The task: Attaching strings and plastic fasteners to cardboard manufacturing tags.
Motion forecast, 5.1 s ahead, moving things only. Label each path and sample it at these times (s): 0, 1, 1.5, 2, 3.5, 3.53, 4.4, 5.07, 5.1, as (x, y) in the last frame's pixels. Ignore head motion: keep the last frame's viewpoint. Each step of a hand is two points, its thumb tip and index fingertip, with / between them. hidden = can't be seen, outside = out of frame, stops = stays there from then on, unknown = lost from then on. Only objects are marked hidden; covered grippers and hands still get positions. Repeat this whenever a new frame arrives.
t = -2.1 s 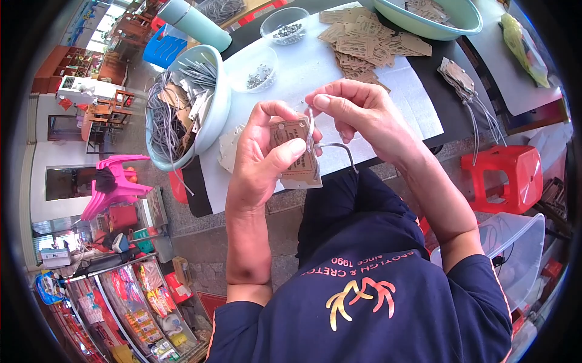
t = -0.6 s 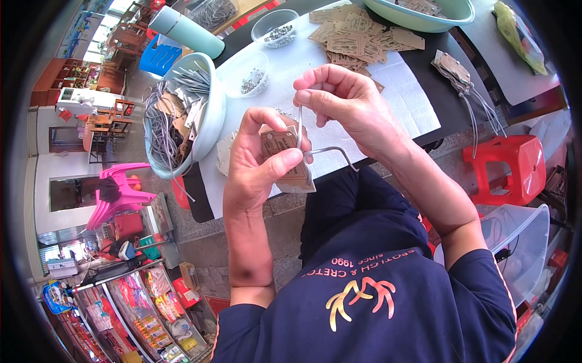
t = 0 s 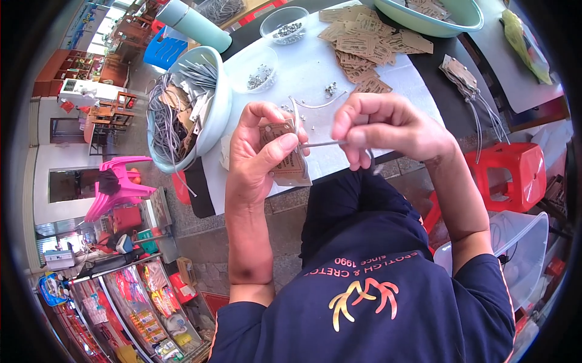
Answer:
brown printed cardboard tag stack: (286, 154) (298, 157) (298, 156) (302, 156) (303, 149) (303, 149) stops
grey cord: (316, 143) (317, 117) (318, 117) (322, 112) (320, 105) (320, 109) (323, 129) (324, 119) (324, 119)
left hand: (293, 137)/(279, 118) (309, 144)/(296, 120) (313, 141)/(297, 120) (317, 140)/(302, 124) (314, 135)/(298, 121) (314, 134)/(299, 121) (306, 131)/(292, 120) (308, 129)/(296, 123) (308, 129)/(297, 123)
right hand: (354, 138)/(332, 128) (323, 77)/(307, 82) (323, 74)/(310, 77) (340, 52)/(322, 52) (334, 83)/(326, 88) (334, 98)/(329, 101) (357, 150)/(364, 152) (350, 119)/(344, 112) (353, 110)/(345, 104)

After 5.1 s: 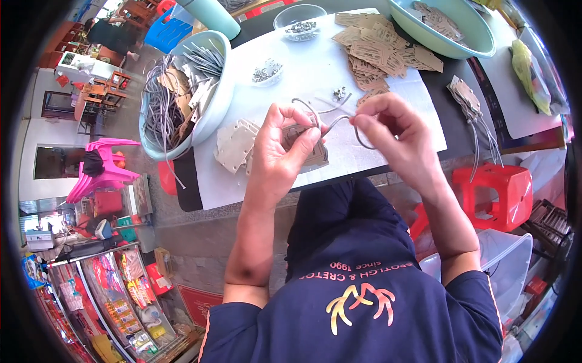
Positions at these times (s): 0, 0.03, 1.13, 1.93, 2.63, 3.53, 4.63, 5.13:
brown printed cardboard tag stack: (306, 148) (305, 148) (301, 150) (305, 157) (304, 158) (308, 159) (309, 165) (303, 167)
grey cord: (335, 123) (335, 123) (311, 122) (334, 132) (350, 136) (331, 137) (317, 131) (328, 140)
left hand: (316, 131)/(305, 123) (317, 132)/(306, 124) (311, 141)/(302, 130) (309, 143)/(304, 131) (320, 144)/(305, 128) (320, 145)/(307, 130) (316, 156)/(311, 147) (307, 155)/(305, 147)
right hand: (361, 127)/(356, 118) (366, 118)/(358, 111) (332, 137)/(341, 130) (343, 119)/(346, 124) (386, 105)/(369, 99) (353, 136)/(345, 126) (334, 148)/(342, 141) (327, 145)/(326, 136)

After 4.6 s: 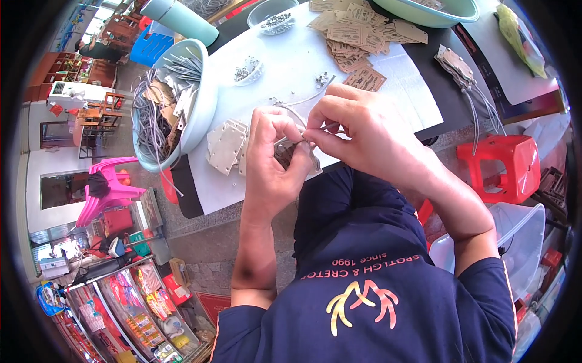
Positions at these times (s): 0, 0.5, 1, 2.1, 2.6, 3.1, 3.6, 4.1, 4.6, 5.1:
brown printed cardboard tag stack: (296, 156) (289, 158) (284, 149) (291, 123) (289, 123) (286, 128) (293, 125) (298, 122) (307, 117) (305, 131)
grey cord: (298, 120) (312, 128) (296, 114) (296, 107) (299, 105) (298, 108) (302, 107) (306, 102) (302, 99) (304, 119)
left hand: (303, 145)/(294, 138) (293, 146)/(289, 138) (292, 132)/(286, 134) (287, 117)/(282, 119) (292, 119)/(284, 121) (295, 123)/(287, 125) (298, 124)/(293, 122) (303, 126)/(301, 122) (299, 122)/(297, 120) (297, 124)/(300, 118)
right hand: (318, 135)/(326, 127) (311, 132)/(308, 124) (312, 139)/(309, 131) (313, 118)/(320, 111) (309, 120)/(318, 114) (309, 118)/(318, 112) (310, 115)/(309, 121) (313, 118)/(311, 114) (319, 116)/(319, 107) (322, 125)/(319, 116)

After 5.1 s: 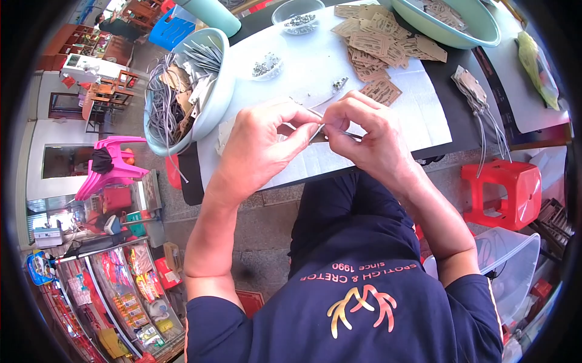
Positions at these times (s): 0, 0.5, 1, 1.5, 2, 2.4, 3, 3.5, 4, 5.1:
brown printed cardboard tag stack: (318, 134) (323, 136) (312, 148) (305, 138) (313, 161) (317, 169) (317, 171) (322, 171) (315, 159) (305, 161)
grey cord: (318, 123) (324, 127) (342, 144) (351, 133) (337, 124) (354, 110) (354, 106) (361, 97) (337, 134) (367, 119)
left hand: (311, 126)/(315, 120) (317, 127)/(314, 122) (289, 89)/(293, 94) (316, 137)/(322, 124) (322, 156)/(331, 146) (326, 164)/(336, 155) (328, 172)/(333, 158) (335, 165)/(339, 159) (323, 142)/(340, 142) (319, 149)/(315, 121)
right hand: (336, 130)/(333, 121) (336, 130)/(335, 122) (341, 134)/(340, 130) (336, 111)/(332, 122) (345, 48)/(335, 59) (387, 15)/(383, 24) (383, 24)/(370, 30) (386, 13)/(382, 20) (357, 151)/(343, 140) (459, 77)/(441, 75)

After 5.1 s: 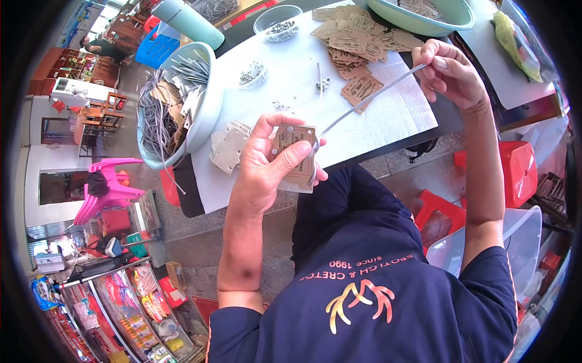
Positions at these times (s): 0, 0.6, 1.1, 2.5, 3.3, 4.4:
brown printed cardboard tag stack: (296, 158) (298, 152) (303, 151) (314, 147) (318, 144) (314, 142)
grey cord: (350, 112) (349, 86) (343, 83) (341, 96) (326, 121) (318, 121)
left hand: (307, 145)/(301, 119) (309, 136)/(306, 116) (313, 137)/(314, 118) (312, 122)/(308, 114) stops
right hand: (435, 60)/(417, 61) (439, 64)/(402, 16) (398, 48)/(387, 10) (382, 57)/(358, 70) (336, 136)/(341, 136) (324, 128)/(334, 123)

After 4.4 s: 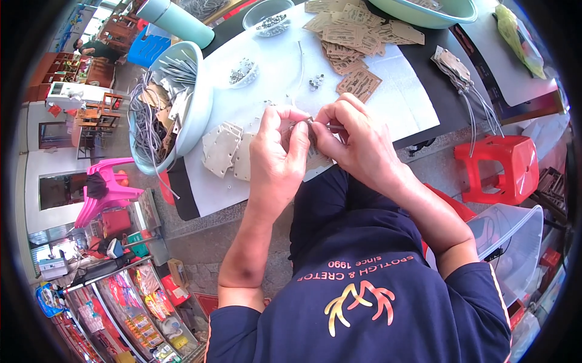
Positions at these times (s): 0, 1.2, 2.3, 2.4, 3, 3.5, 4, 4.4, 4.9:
brown printed cardboard tag stack: (307, 145) (305, 150) (321, 136) (321, 136) (320, 123) (343, 122) (377, 125) (366, 127) (362, 125)
grey cord: (311, 123) (304, 121) (304, 116) (304, 116) (318, 87) (309, 103) (321, 110) (336, 104) (321, 102)
left hand: (304, 125)/(302, 118) (299, 131)/(294, 123) (300, 121)/(301, 116) (300, 121)/(302, 116) (291, 116)/(289, 111) (242, 103)/(242, 97) (204, 103)/(210, 111) (319, 103)/(352, 111) (290, 89)/(327, 86)
right hand: (318, 130)/(329, 125) (313, 129)/(315, 120) (320, 120)/(319, 109) (319, 120)/(319, 110) (327, 109)/(347, 85) (356, 111)/(351, 104) (394, 110)/(385, 105) (386, 120)/(380, 107) (379, 122)/(374, 104)

